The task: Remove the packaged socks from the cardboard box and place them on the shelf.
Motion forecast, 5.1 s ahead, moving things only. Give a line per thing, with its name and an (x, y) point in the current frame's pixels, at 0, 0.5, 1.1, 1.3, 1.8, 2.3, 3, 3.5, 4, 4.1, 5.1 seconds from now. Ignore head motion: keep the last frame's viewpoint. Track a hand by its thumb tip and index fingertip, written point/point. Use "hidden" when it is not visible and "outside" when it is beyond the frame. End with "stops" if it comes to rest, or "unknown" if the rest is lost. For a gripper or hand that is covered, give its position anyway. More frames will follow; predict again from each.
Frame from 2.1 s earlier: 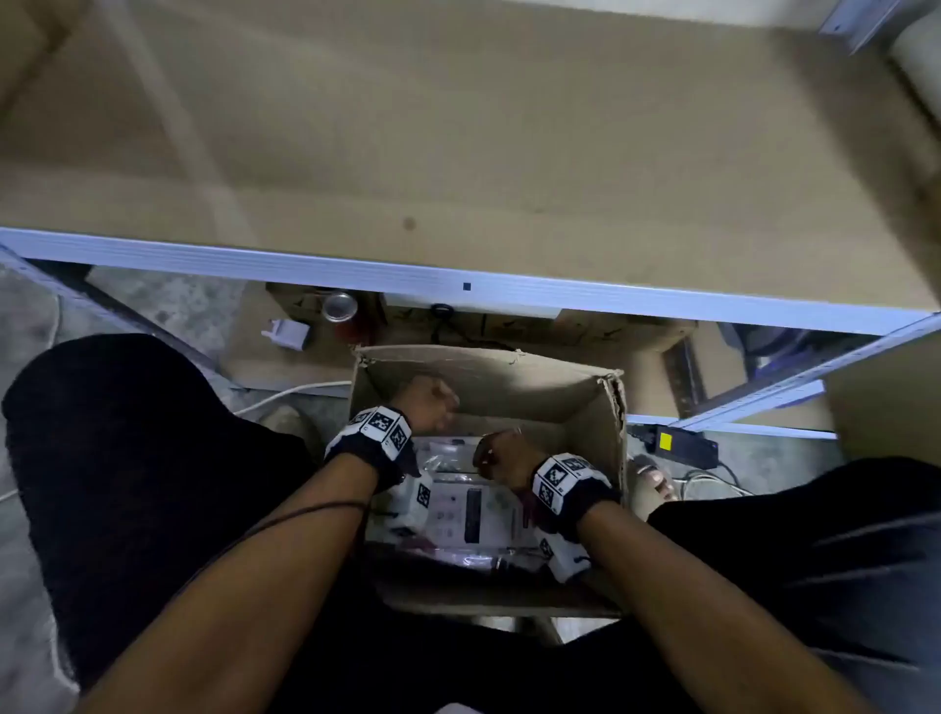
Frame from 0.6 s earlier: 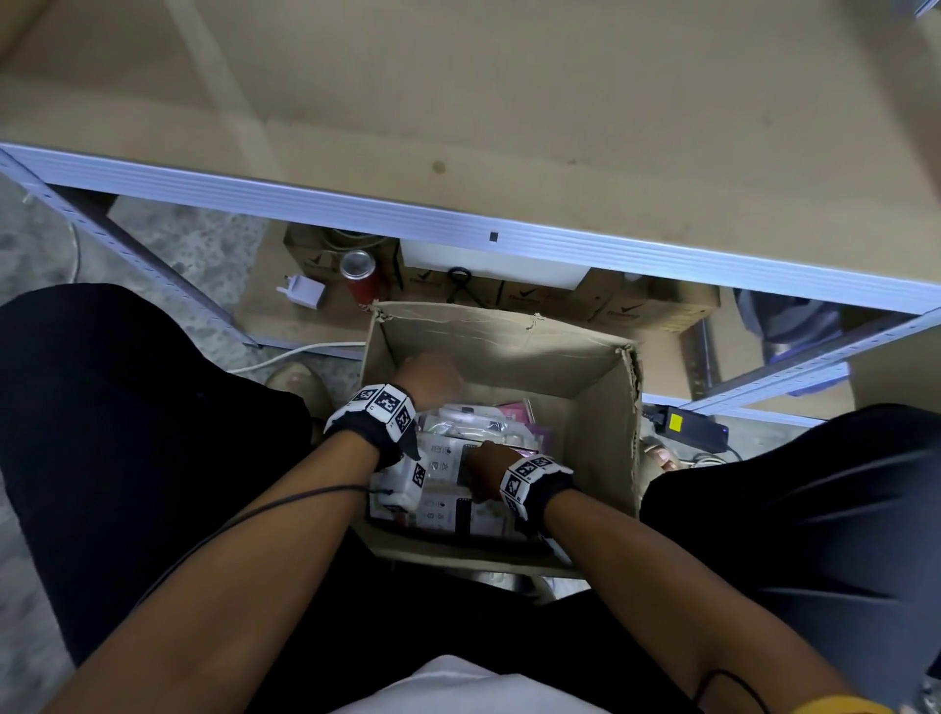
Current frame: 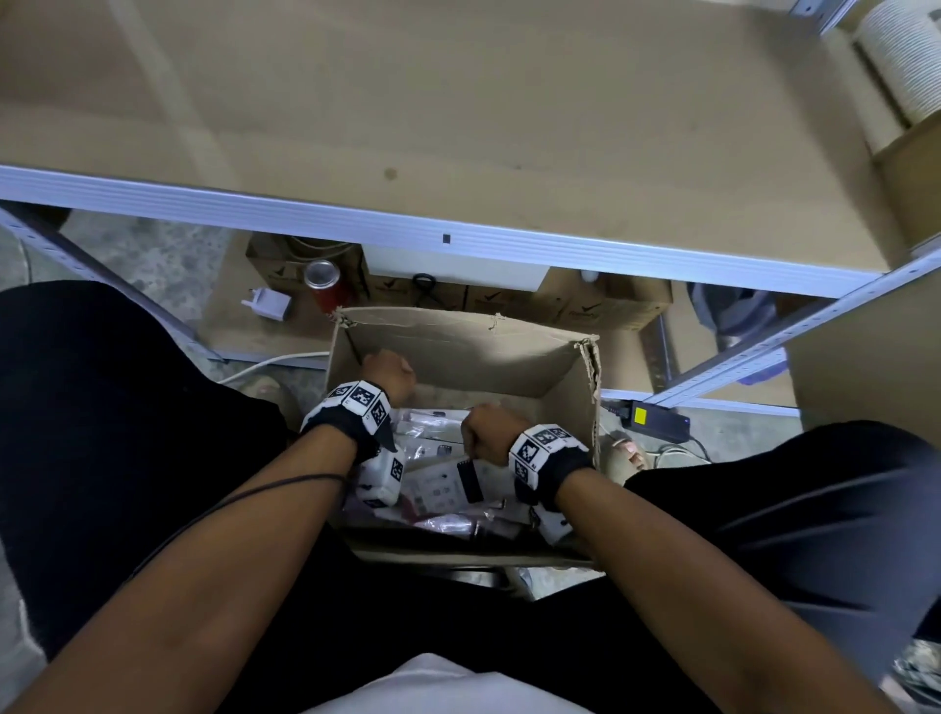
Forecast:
pink and white sock packs: (459, 483) (481, 402) (483, 370) (487, 368) (485, 372) (487, 379) (488, 384) (476, 396) (506, 395) (515, 382) (518, 151)
pink, white and teal sock packs: hidden (455, 473) (455, 473) (455, 473) (460, 501) (442, 496) (443, 492) (464, 485) (456, 455) (457, 438) (323, 50)
left hand: (404, 373)/(407, 389) (384, 376)/(357, 349) (421, 433)/(431, 423) (415, 434)/(419, 429) (423, 464)/(432, 461) (406, 445)/(405, 441) (406, 455)/(409, 450) (437, 444)/(442, 451) (440, 396)/(442, 393) (441, 372)/(442, 373) (239, 69)/(251, 60)
right hand: (481, 446)/(475, 455) (509, 365)/(503, 368) (513, 343)/(504, 344) (518, 339)/(510, 345) (515, 344)/(507, 355) (517, 349)/(508, 360) (515, 354)/(509, 362) (500, 359)/(495, 367) (515, 344)/(508, 348) (525, 327)/(518, 333) (580, 128)/(588, 134)

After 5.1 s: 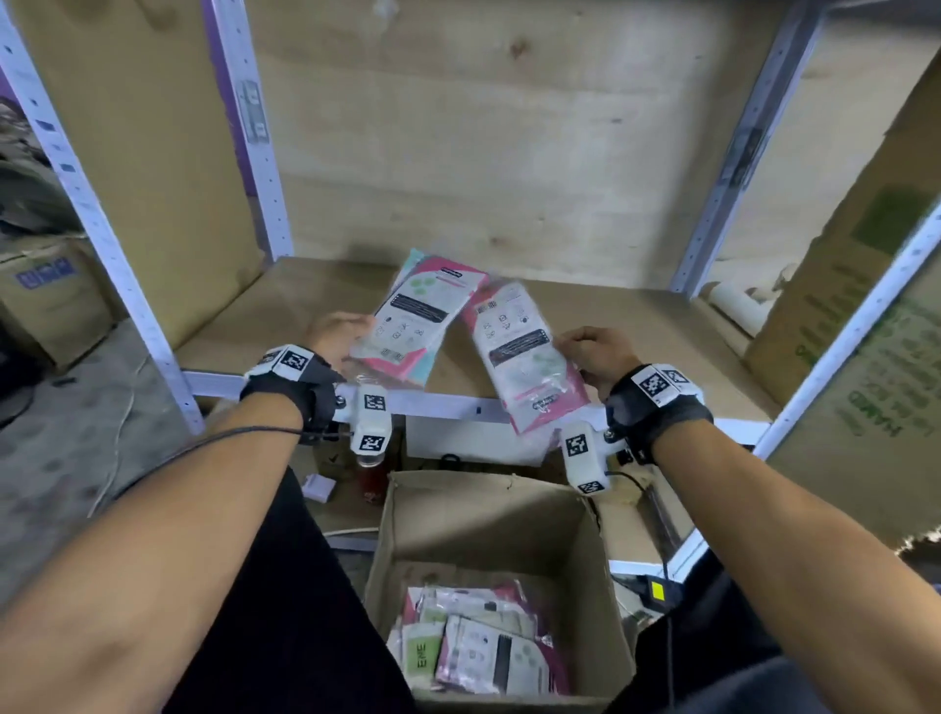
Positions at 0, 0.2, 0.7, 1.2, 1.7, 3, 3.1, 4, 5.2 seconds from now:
pink and white sock packs: (522, 353) (495, 340) (425, 319) (376, 295) (353, 286) (367, 312) stops
pink, white and teal sock packs: (418, 315) (402, 313) (368, 303) (334, 285) (317, 280) (318, 294) stops
pink and white sock packs: (497, 658) (497, 658) (497, 658) (497, 658) (497, 658) (497, 658) (497, 658) (481, 676) (463, 694)
left hand: (372, 324)/(376, 320) (361, 318)/(365, 318) (325, 309)/(339, 309) (293, 289)/(301, 288) (294, 277)/(290, 285) (465, 487)/(471, 502) (467, 507)/(470, 524) (448, 571)/(453, 585) (443, 578)/(449, 583)
right hand: (553, 345)/(558, 346) (525, 341)/(530, 340) (452, 323)/(458, 323) (401, 302)/(409, 303) (378, 291)/(384, 299) (524, 522)/(527, 532) (526, 534)/(528, 541) (511, 612)/(501, 600) (494, 618)/(480, 612)

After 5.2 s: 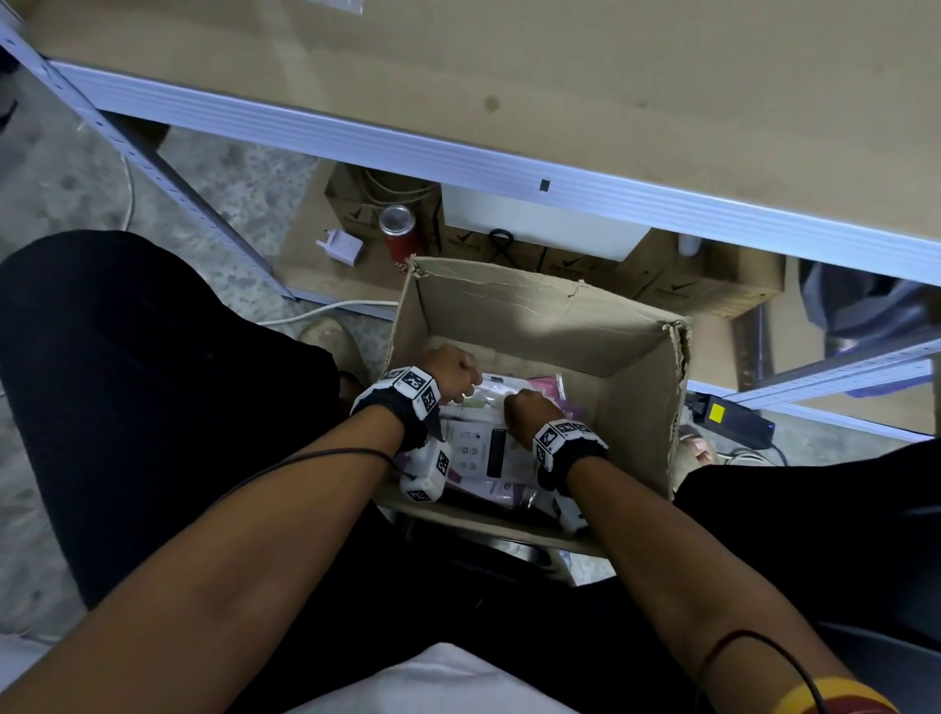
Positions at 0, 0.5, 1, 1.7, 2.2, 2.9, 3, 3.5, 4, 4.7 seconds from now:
pink and white sock packs: (488, 452) (497, 461) (550, 396) (569, 359) (569, 368) (560, 356) (559, 354) (607, 345) (765, 135) outside
purple and white sock packs: hidden hidden (494, 472) (488, 476) (528, 469) (516, 460) (519, 451) (548, 409) (558, 253) outside
left hand: (473, 378)/(477, 388) (480, 378)/(485, 385) (476, 388)/(467, 385) (470, 434)/(471, 395) (505, 421)/(510, 423) (512, 410)/(516, 420) (517, 404)/(519, 412) (527, 334)/(539, 355) (550, 115)/(544, 122) outside
right hand: (523, 422)/(511, 411) (520, 435)/(520, 428) (581, 380)/(576, 389) (610, 352)/(599, 361) (607, 362)/(596, 369) (597, 338)/(586, 350) (597, 335)/(584, 345) (613, 276)/(600, 285) (817, 93)/(832, 83) outside

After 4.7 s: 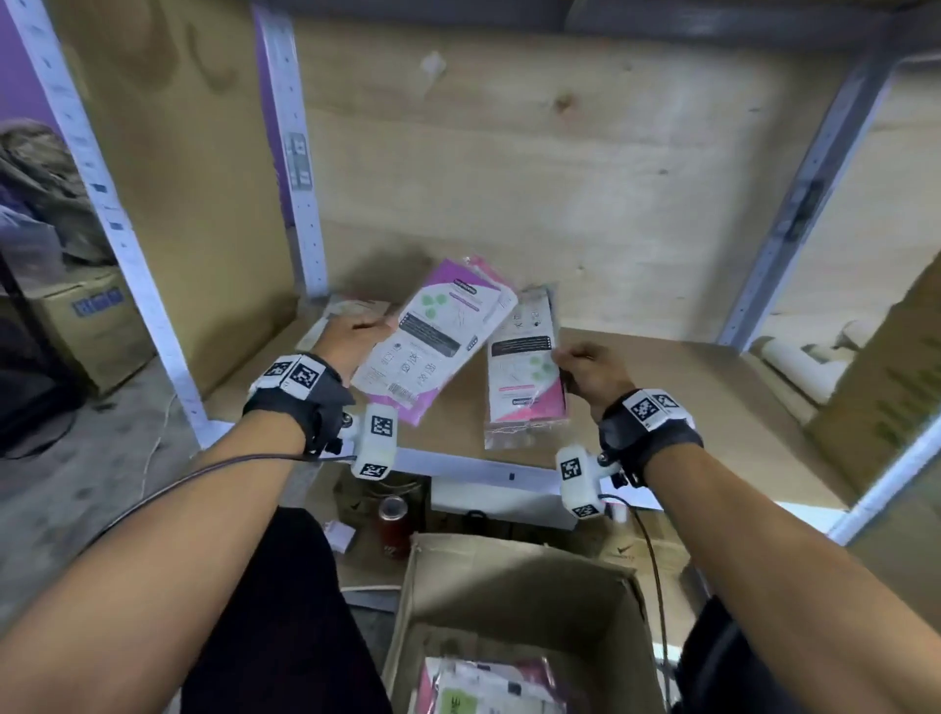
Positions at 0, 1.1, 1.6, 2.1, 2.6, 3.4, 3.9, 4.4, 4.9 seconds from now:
pink and white sock packs: (523, 361) (387, 329) (391, 337) stops
purple and white sock packs: (435, 337) (336, 320) stops
green-label EVE sock packs: (485, 699) (485, 699) (485, 699) (485, 699) (485, 699) (485, 699) outside outside outside
left hand: (394, 327)/(398, 329) (313, 309)/(307, 325) (345, 313)/(345, 307) (423, 411)/(423, 426) (490, 557)/(489, 575) (471, 645)/(466, 664) (461, 640)/(455, 651) (455, 640)/(449, 660) (453, 647)/(445, 671)
right hand: (550, 358)/(556, 361) (412, 333)/(414, 337) (430, 343)/(427, 346) (518, 465)/(521, 476) (560, 599)/(569, 608) (517, 646)/(530, 663) unknown

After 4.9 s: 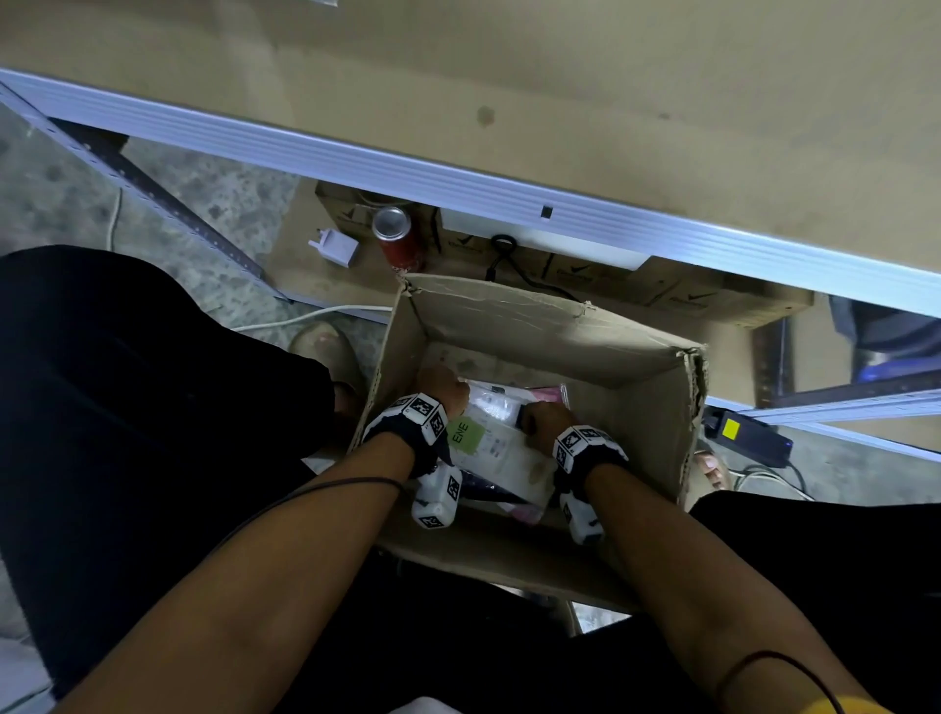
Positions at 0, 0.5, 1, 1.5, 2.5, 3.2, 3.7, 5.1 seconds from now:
green-label EVE sock packs: (500, 455) (501, 471) (499, 494) (500, 493) (497, 493) (502, 483) (522, 468) (860, 135)
purple, pink and white sock packs: (507, 400) (501, 408) (517, 426) (527, 420) (509, 423) (521, 421) (536, 414) outside
left hand: (462, 383)/(453, 400) (462, 386)/(450, 405) (489, 396)/(493, 391) (488, 405)/(483, 386) (478, 373)/(474, 374) (496, 377)/(498, 377) (499, 369)/(514, 389) outside
right hand: (538, 432)/(530, 430) (528, 448)/(528, 432) (535, 486)/(534, 472) (540, 485)/(541, 474) (544, 482)/(543, 470) (553, 463)/(552, 444) (580, 454)/(580, 437) outside

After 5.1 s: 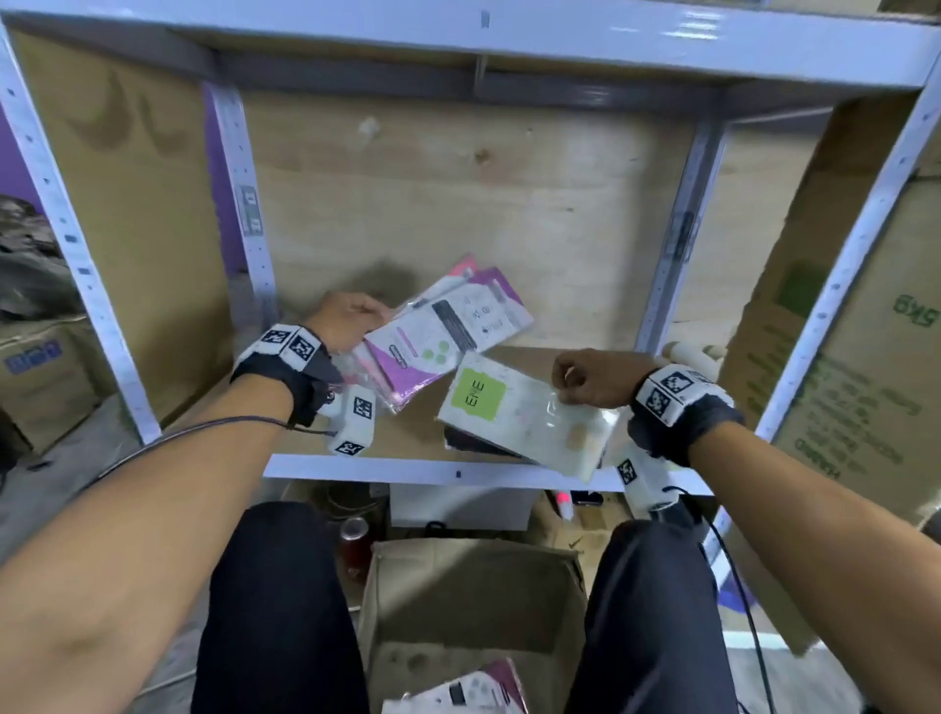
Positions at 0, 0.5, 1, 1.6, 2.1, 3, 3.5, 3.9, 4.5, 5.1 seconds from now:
green-label EVE sock packs: (526, 417) (455, 362) (370, 332) (341, 346) (345, 347) (345, 347) hidden hidden hidden hidden
purple, pink and white sock packs: (441, 331) (348, 323) (300, 331) (298, 343) (299, 333) (299, 333) hidden hidden hidden hidden
left hand: (388, 317)/(391, 316) (306, 339)/(302, 342) (257, 338)/(251, 346) (265, 342)/(262, 363) (307, 331)/(307, 337) (468, 591)/(468, 609) (435, 624)/(429, 642) (422, 616)/(416, 631) (421, 622)/(415, 632) (425, 622)/(418, 642)
right hand: (558, 393)/(561, 387) (485, 365)/(492, 360) (392, 340)/(400, 334) (355, 348)/(376, 337) (394, 370)/(389, 368) (529, 603)/(524, 611) (480, 660)/(480, 674) (457, 668)/(463, 670) (462, 696)/(461, 686) outside/(463, 700)

